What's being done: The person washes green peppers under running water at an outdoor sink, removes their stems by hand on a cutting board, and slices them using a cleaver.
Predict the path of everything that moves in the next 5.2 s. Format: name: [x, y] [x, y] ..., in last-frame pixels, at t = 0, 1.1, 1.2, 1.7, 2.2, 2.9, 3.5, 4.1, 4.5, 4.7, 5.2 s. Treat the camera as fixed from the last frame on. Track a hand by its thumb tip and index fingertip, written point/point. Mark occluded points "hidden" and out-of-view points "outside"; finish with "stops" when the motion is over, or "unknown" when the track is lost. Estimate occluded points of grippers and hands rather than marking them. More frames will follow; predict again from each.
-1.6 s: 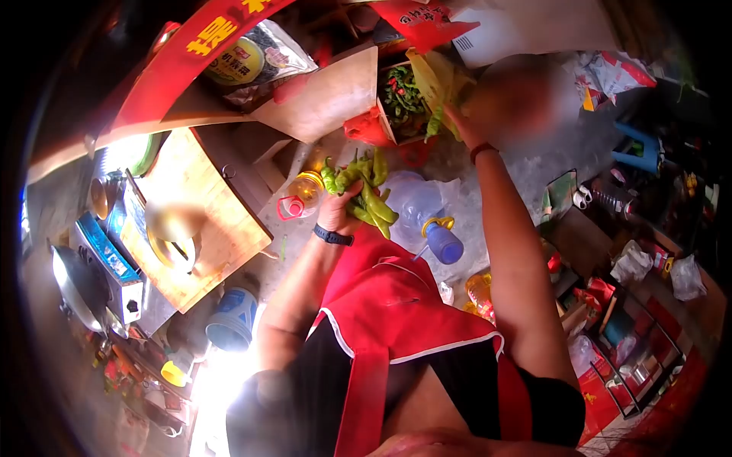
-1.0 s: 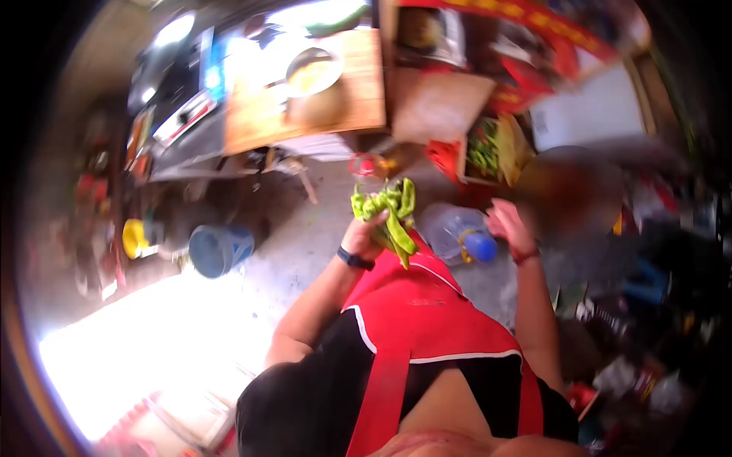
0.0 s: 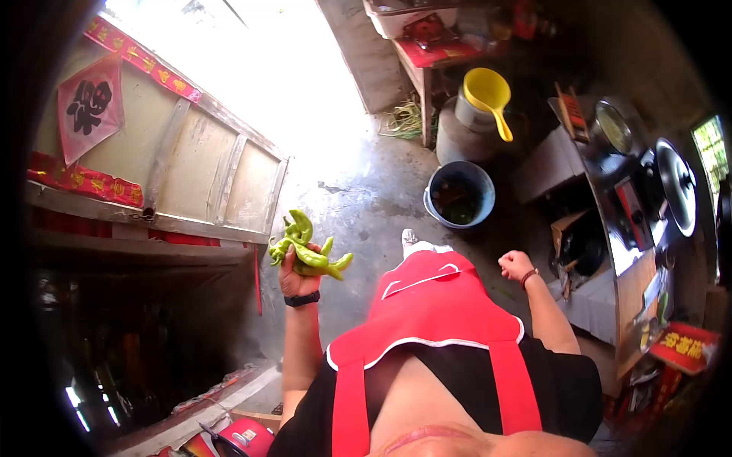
bunch of green peppers: [305, 249] [267, 28] [275, 23] [277, 4] outside outside outside outside outside outside outside
left hand: [287, 249]/[297, 237] [266, 25]/[267, 24] [275, 18]/[276, 17] [275, 1]/[276, 1] outside outside outside outside outside outside outside
right hand: [498, 259]/[500, 263] [301, 29]/[303, 29] [300, 25]/[301, 25] [309, 0]/outside outside outside outside outside outside outside outside

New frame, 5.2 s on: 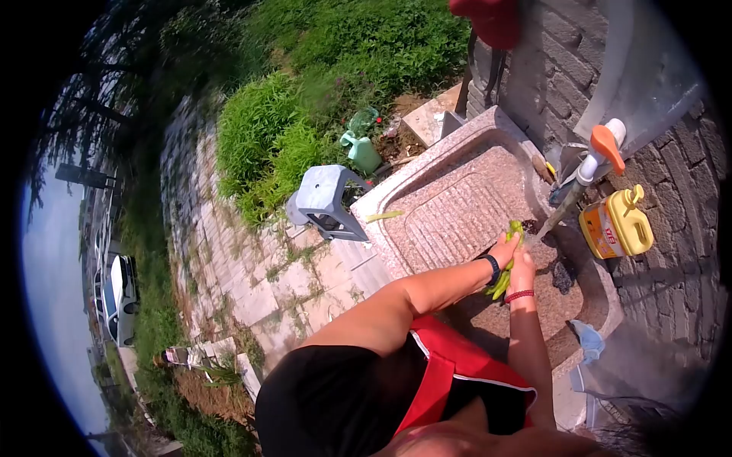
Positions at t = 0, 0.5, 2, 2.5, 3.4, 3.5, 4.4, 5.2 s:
bunch of green peppers: [509, 254] [506, 249] [494, 260] [500, 262] [502, 256] [503, 258] [503, 258] [508, 272]
left hand: [514, 236]/[512, 235] [521, 227]/[523, 240] [502, 263]/[504, 259] [511, 241]/[511, 250] [503, 251]/[513, 249] [503, 252]/[512, 250] [512, 249]/[513, 251] [513, 269]/[518, 266]
right hand: [517, 248]/[512, 242] [505, 261]/[521, 237] [535, 261]/[529, 259] [516, 261]/[529, 253] [512, 267]/[519, 259] [515, 266]/[520, 260] [499, 264]/[510, 262] [513, 272]/[513, 267]

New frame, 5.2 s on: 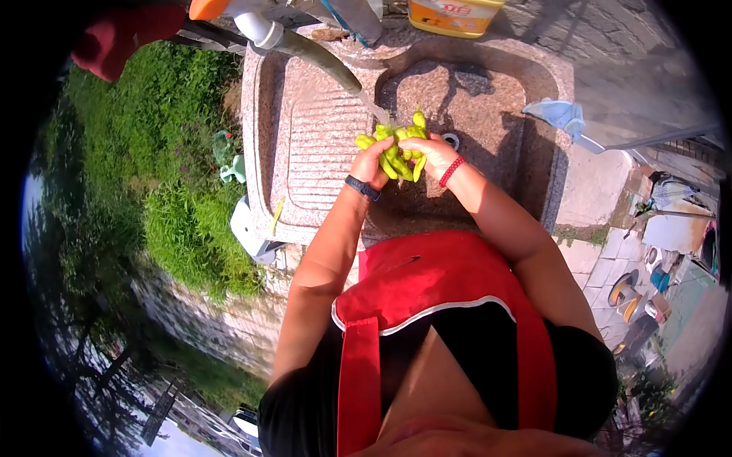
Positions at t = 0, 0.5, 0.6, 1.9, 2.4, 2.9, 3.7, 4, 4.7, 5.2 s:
bunch of green peppers: [398, 149] [405, 145] [399, 142] [387, 148] [379, 142] [379, 139] [382, 144] [382, 145] [408, 130] [406, 117]
left hand: [396, 143]/[401, 132] [406, 171]/[408, 163] [403, 171]/[404, 162] [384, 135]/[387, 128] [366, 130]/[377, 124] [371, 124]/[378, 118] [379, 137]/[383, 134] [387, 130]/[393, 126] [418, 130]/[416, 117] [413, 126]/[394, 97]
right hand: [403, 142]/[400, 137] [404, 133]/[403, 128] [391, 141]/[393, 131] [398, 121]/[404, 127] [397, 131]/[397, 130] [401, 127]/[403, 127] [392, 147]/[396, 134] [394, 153]/[395, 136] [468, 144]/[465, 126] outside

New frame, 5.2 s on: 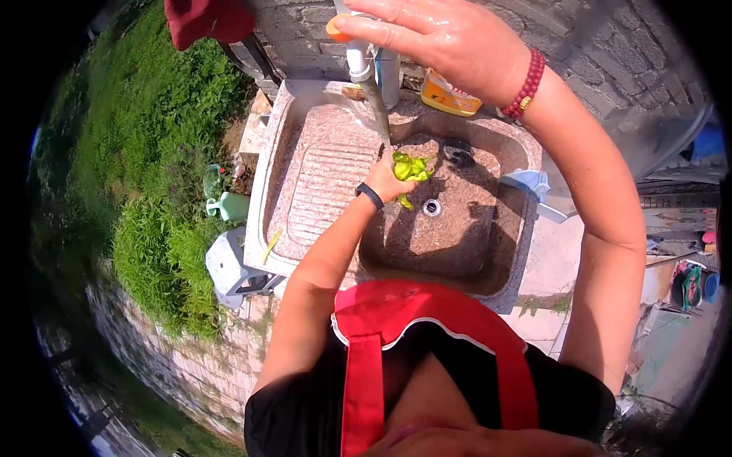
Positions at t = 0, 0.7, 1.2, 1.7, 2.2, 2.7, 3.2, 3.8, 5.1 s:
bunch of green peppers: [408, 173] [361, 214] [360, 227] [445, 224] [563, 219] [644, 229] [655, 165] [643, 90] outside
left hand: [413, 180]/[400, 155] [368, 221]/[345, 187] [368, 225]/[364, 208] [443, 231]/[458, 201] [561, 230]/[568, 197] [642, 236]/[647, 214] [657, 171]/[653, 151] [647, 95]/[638, 78] outside
right hand: [407, 25]/outside [295, 76]/[277, 56] [599, 316]/[591, 290] [485, 413]/[484, 417] [555, 347]/[557, 347] [643, 265]/[646, 262] [659, 193]/[660, 190] [661, 186]/[661, 188] [598, 39]/[599, 42]

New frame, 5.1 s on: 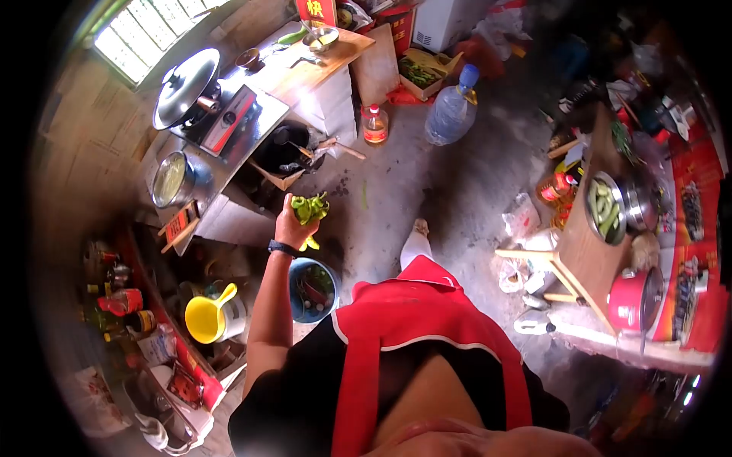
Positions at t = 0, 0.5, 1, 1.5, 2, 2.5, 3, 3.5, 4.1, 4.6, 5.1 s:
bunch of green peppers: [309, 214] [307, 109] [298, 73] [289, 74] [287, 76] [287, 77] [285, 79] [280, 64] [298, 73] [298, 69] [316, 54]
steel cleaver: [286, 63] [286, 63] [286, 63] [286, 63] [286, 63] [286, 63] [287, 63] [279, 53] [294, 59] [297, 63] [305, 55]
left hand: [317, 220]/[291, 194] [314, 111]/[292, 97] [299, 78]/[290, 65] [293, 79]/[281, 69] [293, 83]/[280, 74] [295, 84]/[281, 75] [287, 83]/[277, 74] [281, 60]/[279, 63] [293, 66]/[299, 67] [297, 62]/[299, 65] [318, 50]/[314, 54]
right hand: [470, 333]/[471, 335] [447, 97]/[448, 97] [334, 37]/[336, 41] [331, 36]/[329, 40] [327, 28]/[324, 32] [332, 37]/[335, 43] [301, 60]/[302, 56] [302, 49]/[293, 45] [309, 62]/[301, 56] outside outside

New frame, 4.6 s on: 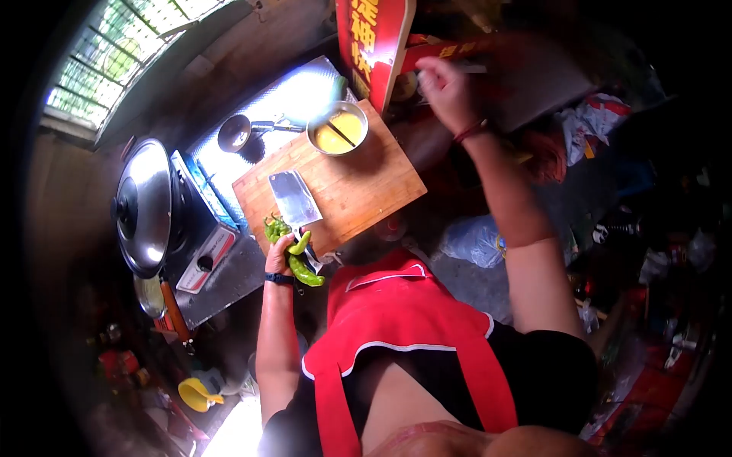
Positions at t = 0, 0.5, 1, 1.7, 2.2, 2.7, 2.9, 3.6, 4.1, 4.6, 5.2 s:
bunch of green peppers: [291, 247] [315, 271] [312, 313] [314, 312] [313, 313] [312, 313] [313, 312] [313, 321] [312, 310] [312, 321] [284, 427]
steel cleaver: [296, 202] [303, 226] [288, 271] [290, 269] [290, 269] [289, 269] [290, 269] [288, 279] [286, 269] hidden hidden
straw hand brush: hidden hidden [503, 11] [338, 224] [388, 232] [360, 212] [348, 224] [307, 211] [360, 206] [309, 294] [261, 410]
left hand: [291, 236]/[295, 227] [321, 261]/[315, 252] [314, 307]/[310, 294] [317, 306]/[311, 296] [316, 307]/[310, 298] [315, 307]/[307, 298] [316, 307]/[308, 298] [317, 314]/[309, 304] [315, 305]/[307, 296] [315, 316]/[304, 309] [280, 422]/[274, 423]
right hand: [421, 73]/[418, 64] outside [487, 15]/outside [350, 236]/[335, 208] [394, 251]/[389, 219] [359, 222]/[357, 190] [356, 240]/[346, 208] [325, 221]/[304, 202] [372, 223]/[358, 191] [323, 303]/[301, 279] [277, 395]/[257, 399]

